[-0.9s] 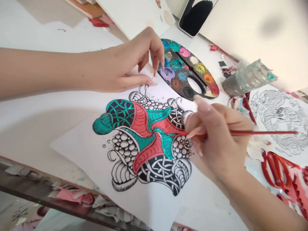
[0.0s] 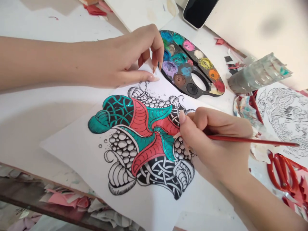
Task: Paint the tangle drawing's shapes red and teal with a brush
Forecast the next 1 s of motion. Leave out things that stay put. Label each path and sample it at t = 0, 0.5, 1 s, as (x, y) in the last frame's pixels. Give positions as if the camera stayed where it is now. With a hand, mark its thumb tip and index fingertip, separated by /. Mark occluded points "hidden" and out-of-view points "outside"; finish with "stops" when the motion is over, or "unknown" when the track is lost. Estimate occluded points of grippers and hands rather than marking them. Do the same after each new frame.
left hand: (157, 78)/(157, 62) (150, 80)/(157, 63) (152, 79)/(157, 63)
right hand: (173, 120)/(211, 146) (170, 121)/(216, 146) (174, 123)/(218, 145)

